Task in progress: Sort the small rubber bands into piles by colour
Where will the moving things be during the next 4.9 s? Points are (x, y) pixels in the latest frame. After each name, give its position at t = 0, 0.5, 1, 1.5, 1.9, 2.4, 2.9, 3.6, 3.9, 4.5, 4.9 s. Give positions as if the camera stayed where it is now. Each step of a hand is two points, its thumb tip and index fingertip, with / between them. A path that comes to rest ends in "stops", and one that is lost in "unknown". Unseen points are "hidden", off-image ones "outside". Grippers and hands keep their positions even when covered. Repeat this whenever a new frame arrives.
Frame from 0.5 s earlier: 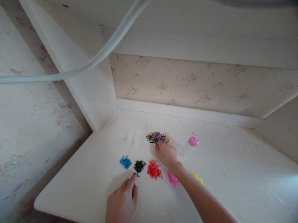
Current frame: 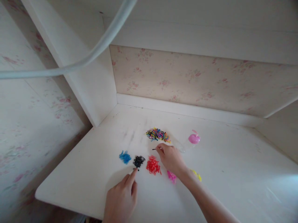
small black rubber band: (154, 149) (142, 158) hidden hidden hidden hidden hidden hidden hidden hidden hidden
small black rubber band: hidden hidden hidden (152, 137) (151, 137) (148, 142) (139, 162) hidden hidden hidden hidden
left hand: (131, 182)/(137, 170) (131, 181)/(136, 171) (137, 175)/(141, 173) (152, 139)/(153, 140) (149, 140)/(150, 139) (145, 142)/(145, 144) (137, 165)/(137, 165) (132, 185)/(129, 192) (131, 185)/(130, 190) stops
right hand: (159, 148)/(157, 151) (145, 156)/(144, 162) (180, 192)/(176, 192) (183, 191)/(177, 194) (183, 192)/(177, 195) (181, 192)/(176, 194) (181, 197)/(176, 197) (165, 154)/(162, 157) (157, 139)/(158, 140) (159, 137)/(158, 138) (160, 139)/(158, 138)

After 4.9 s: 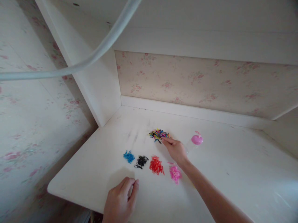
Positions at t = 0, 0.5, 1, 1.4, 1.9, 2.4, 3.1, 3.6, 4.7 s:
small black rubber band: (160, 141) (155, 140) (160, 139) (151, 139) (142, 160) hidden hidden hidden hidden
left hand: (137, 183)/(135, 190) (137, 184)/(136, 189) (137, 184)/(136, 190) (137, 184)/(136, 191) (137, 184)/(136, 190) (135, 179)/(136, 176) (144, 173)/(145, 171) (156, 146)/(156, 147) (128, 156)/(128, 155)
right hand: (163, 140)/(161, 138) (157, 140)/(155, 140) (163, 138)/(160, 137) (154, 141)/(151, 140) (147, 161)/(146, 170) (166, 172)/(160, 173) (204, 202)/(197, 197) (201, 203)/(192, 200) (195, 190)/(192, 190)

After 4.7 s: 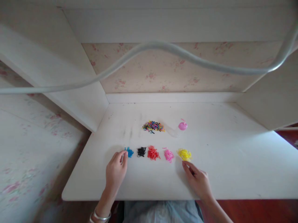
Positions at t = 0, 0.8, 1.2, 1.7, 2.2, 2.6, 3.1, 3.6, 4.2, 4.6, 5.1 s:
small black rubber band: (152, 132) (152, 132) (153, 133) (154, 135) (155, 135) (149, 136) (146, 150) hidden hidden hidden hidden
left hand: (127, 154)/(127, 153) (123, 156)/(124, 154) (121, 156)/(121, 154) (122, 157)/(123, 155) (123, 157)/(124, 155) (123, 157)/(124, 155) (123, 155)/(125, 154) (148, 138)/(149, 137) (150, 131)/(149, 132) (149, 130)/(146, 131) (146, 131)/(144, 132)
right hand: (184, 165)/(182, 164) (166, 150)/(164, 150) (152, 135)/(154, 132) (154, 133)/(153, 133) (157, 135)/(156, 134) (152, 137)/(151, 138) (150, 152)/(149, 157) (191, 168)/(186, 167) (189, 168)/(183, 167) stops

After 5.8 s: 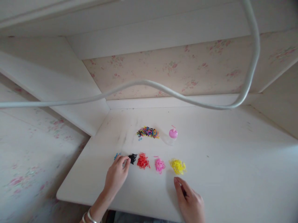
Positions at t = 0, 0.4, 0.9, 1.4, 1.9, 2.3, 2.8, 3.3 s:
left hand: (129, 160)/(129, 160) (131, 166)/(131, 167) (131, 173)/(131, 174) (131, 172)/(131, 173) (131, 172)/(131, 174) (131, 172)/(131, 174) (129, 171)/(131, 174) (126, 171)/(129, 175)
right hand: (176, 184)/(174, 181) (176, 184)/(174, 181) (175, 185)/(173, 182) (174, 185)/(172, 182) (174, 186)/(172, 182) (174, 185)/(172, 181) (164, 165)/(163, 164) (138, 141)/(143, 140)

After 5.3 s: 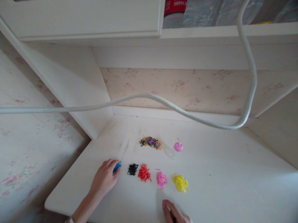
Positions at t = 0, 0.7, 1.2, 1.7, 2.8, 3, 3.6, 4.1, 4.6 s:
small black rubber band: hidden (142, 145) (141, 145) (134, 159) hidden hidden hidden hidden hidden
small black rubber band: hidden hidden hidden hidden hidden hidden (142, 143) (143, 142) (136, 150)
left hand: (118, 168)/(121, 163) (140, 148)/(141, 146) (140, 146)/(140, 147) (132, 160)/(132, 161) (123, 185)/(124, 185) (123, 186)/(124, 186) (119, 185)/(122, 189) stops

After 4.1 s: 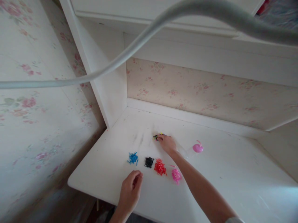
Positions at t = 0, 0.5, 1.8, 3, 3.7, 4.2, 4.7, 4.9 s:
small black rubber band: (159, 138) (154, 145) hidden hidden hidden hidden hidden hidden
small yellow rubber band: hidden hidden hidden (155, 135) (155, 138) (154, 136) (198, 177) (198, 177)
left hand: (142, 176)/(143, 178) (143, 175)/(144, 179) (155, 160)/(153, 162) (156, 136)/(154, 132) (154, 138)/(153, 140) (155, 135)/(153, 137) (198, 178)/(195, 180) (197, 176)/(195, 178)
right hand: (159, 138)/(158, 137) (158, 147)/(156, 148) (183, 195)/(178, 195) stops

